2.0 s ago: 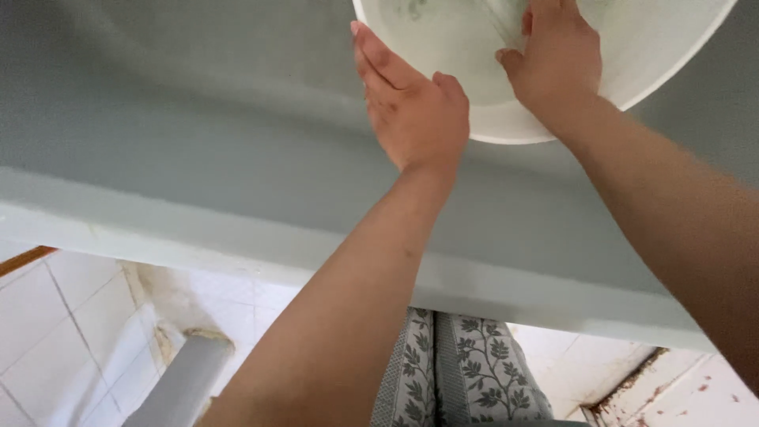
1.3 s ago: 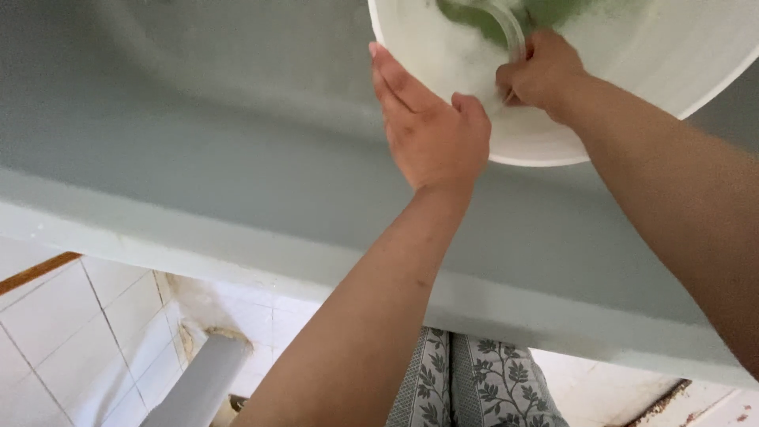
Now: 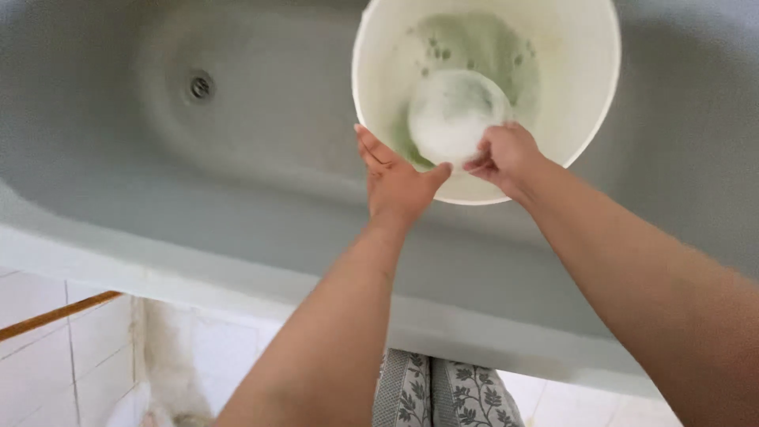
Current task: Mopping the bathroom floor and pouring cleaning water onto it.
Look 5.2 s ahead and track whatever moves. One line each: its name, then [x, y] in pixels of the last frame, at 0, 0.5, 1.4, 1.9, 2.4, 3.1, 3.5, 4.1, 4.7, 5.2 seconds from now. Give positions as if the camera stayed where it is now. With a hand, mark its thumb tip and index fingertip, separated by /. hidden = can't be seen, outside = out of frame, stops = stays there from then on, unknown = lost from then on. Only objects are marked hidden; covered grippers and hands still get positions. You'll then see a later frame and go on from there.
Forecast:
small clear plastic pail: [458, 117] [483, 104] outside outside outside outside outside outside outside outside
large white bucket: [486, 77] [483, 122] stops
left hand: [440, 163]/[351, 126] [446, 193]/[392, 179] outside outside outside outside outside outside outside outside
right hand: [483, 143]/[479, 144] [527, 131]/[509, 136] outside outside outside outside outside outside outside outside

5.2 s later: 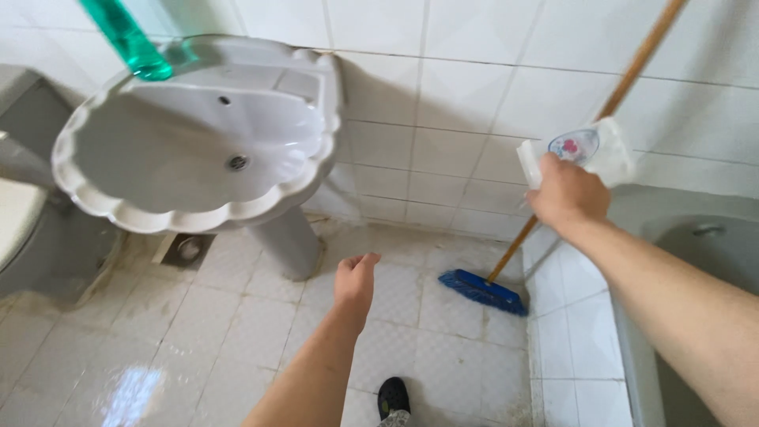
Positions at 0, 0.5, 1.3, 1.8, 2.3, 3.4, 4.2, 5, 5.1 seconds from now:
small clear plastic pail: [578, 157] [607, 223] outside outside outside outside outside outside outside
left hand: [375, 255]/[367, 261] [450, 252]/[438, 255] outside outside outside outside outside outside outside
right hand: [528, 196]/[548, 178] [604, 228]/[631, 233] outside outside outside outside outside outside outside

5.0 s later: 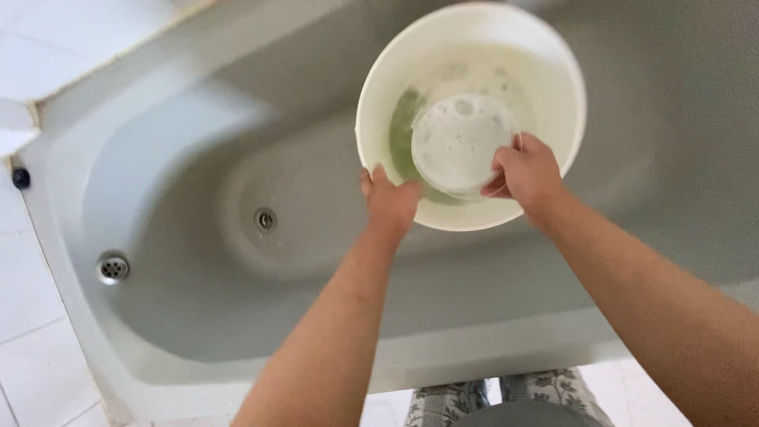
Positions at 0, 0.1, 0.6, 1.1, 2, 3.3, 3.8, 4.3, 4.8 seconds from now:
small clear plastic pail: [463, 145] [471, 146] [723, 195] outside outside outside outside outside outside
large white bucket: [471, 116] [465, 147] stops
left hand: [421, 196]/[368, 165] [412, 182]/[390, 165] [544, 171]/[522, 165] outside outside outside outside outside outside
right hand: [497, 159]/[500, 159] [511, 160]/[510, 160] outside outside outside outside outside outside outside

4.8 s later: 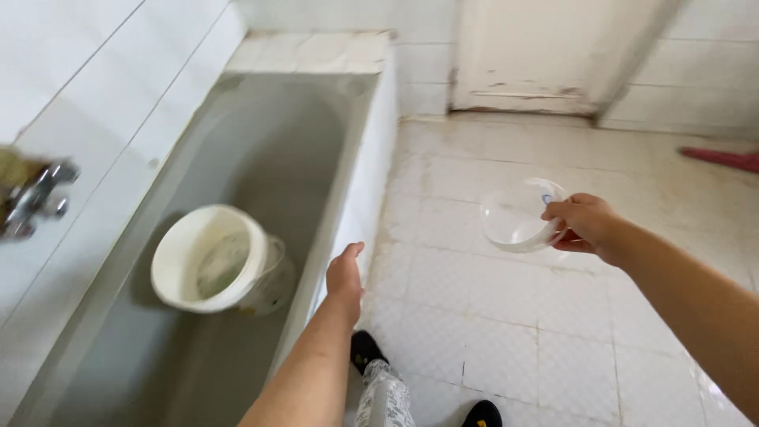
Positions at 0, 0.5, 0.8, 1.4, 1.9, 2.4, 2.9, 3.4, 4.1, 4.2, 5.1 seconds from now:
small clear plastic pail: [523, 216] [339, 204] [251, 202] [194, 240] [201, 237] [177, 232] [173, 257] [172, 230] [250, 135] [276, 123] [402, 112]
large white bucket: [217, 260] [217, 260] [217, 260] [202, 246] [206, 232] [186, 235] [187, 229] [188, 237] [169, 250] stops
left hand: [360, 246]/[352, 257] [257, 281]/[263, 293] [194, 290]/[205, 302] [179, 288]/[164, 308] [186, 284]/[167, 290] [173, 281]/[173, 283] [173, 279]/[170, 279] [169, 279]/[139, 300] [188, 190]/[180, 208] [201, 178]/[193, 194] [299, 175]/[294, 186]
right hand: [545, 215]/[553, 218] [353, 200]/[365, 199] [252, 189]/[266, 192] [191, 235]/[208, 236] [198, 234]/[213, 230] [181, 244]/[189, 237] [186, 253]/[190, 250] [186, 227]/[193, 225] [267, 137]/[270, 139] [294, 125]/[297, 129] [409, 103]/[418, 104]

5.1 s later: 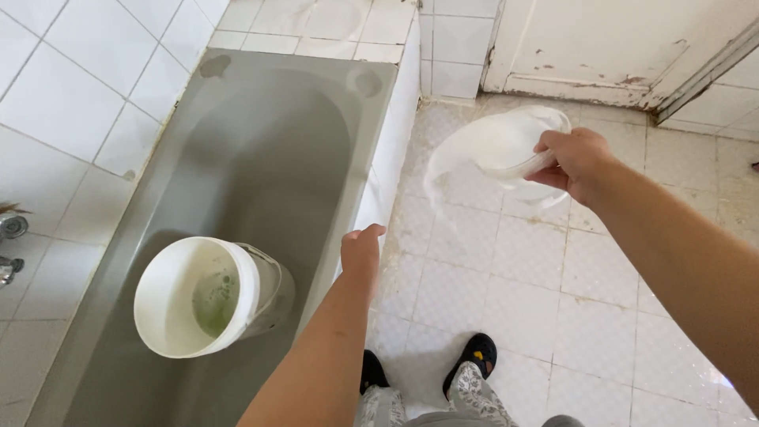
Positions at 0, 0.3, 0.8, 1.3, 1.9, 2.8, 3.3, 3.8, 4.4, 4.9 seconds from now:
small clear plastic pail: [524, 152] [588, 163] outside outside outside outside outside outside outside [653, 34]
left hand: [382, 229]/[368, 233] [407, 234]/[391, 237] [506, 223]/[483, 236] [596, 207]/[575, 218] [531, 130]/[512, 143] [466, 77]/[448, 95] [615, 23]/[588, 47] [650, 8]/[625, 30] [596, 29]/[572, 48] [502, 68]/[482, 87]
right hand: [539, 144]/[546, 142] [598, 156]/[610, 156] outside outside outside outside outside outside outside [657, 14]/[661, 27]

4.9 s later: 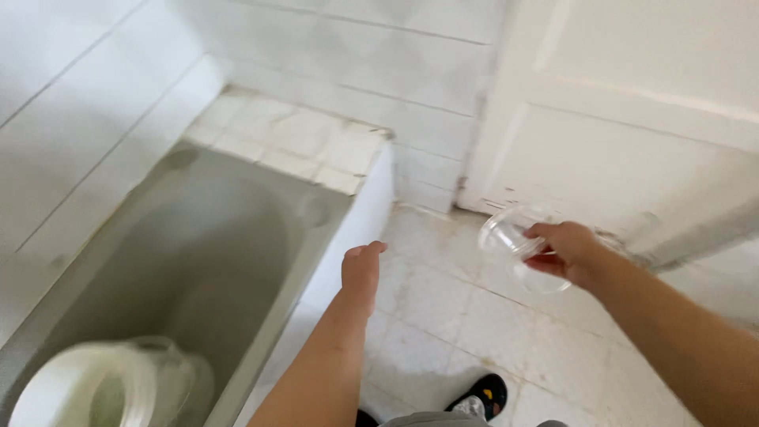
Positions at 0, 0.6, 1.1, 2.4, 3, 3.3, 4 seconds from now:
small clear plastic pail: [524, 246] [303, 260] [161, 302] [138, 363] [168, 339] [179, 355] [141, 378]
large white bucket: [101, 387] [101, 387] [101, 387] [72, 380] [76, 373] [77, 376] [79, 379]
left hand: [383, 246]/[375, 249] [184, 357]/[196, 361] outside outside outside outside outside
right hand: [526, 231]/[534, 240] [317, 244]/[323, 255] [172, 295]/[184, 285] [145, 369]/[154, 353] [184, 358]/[185, 342] [193, 366]/[194, 349] [155, 370]/[160, 370]

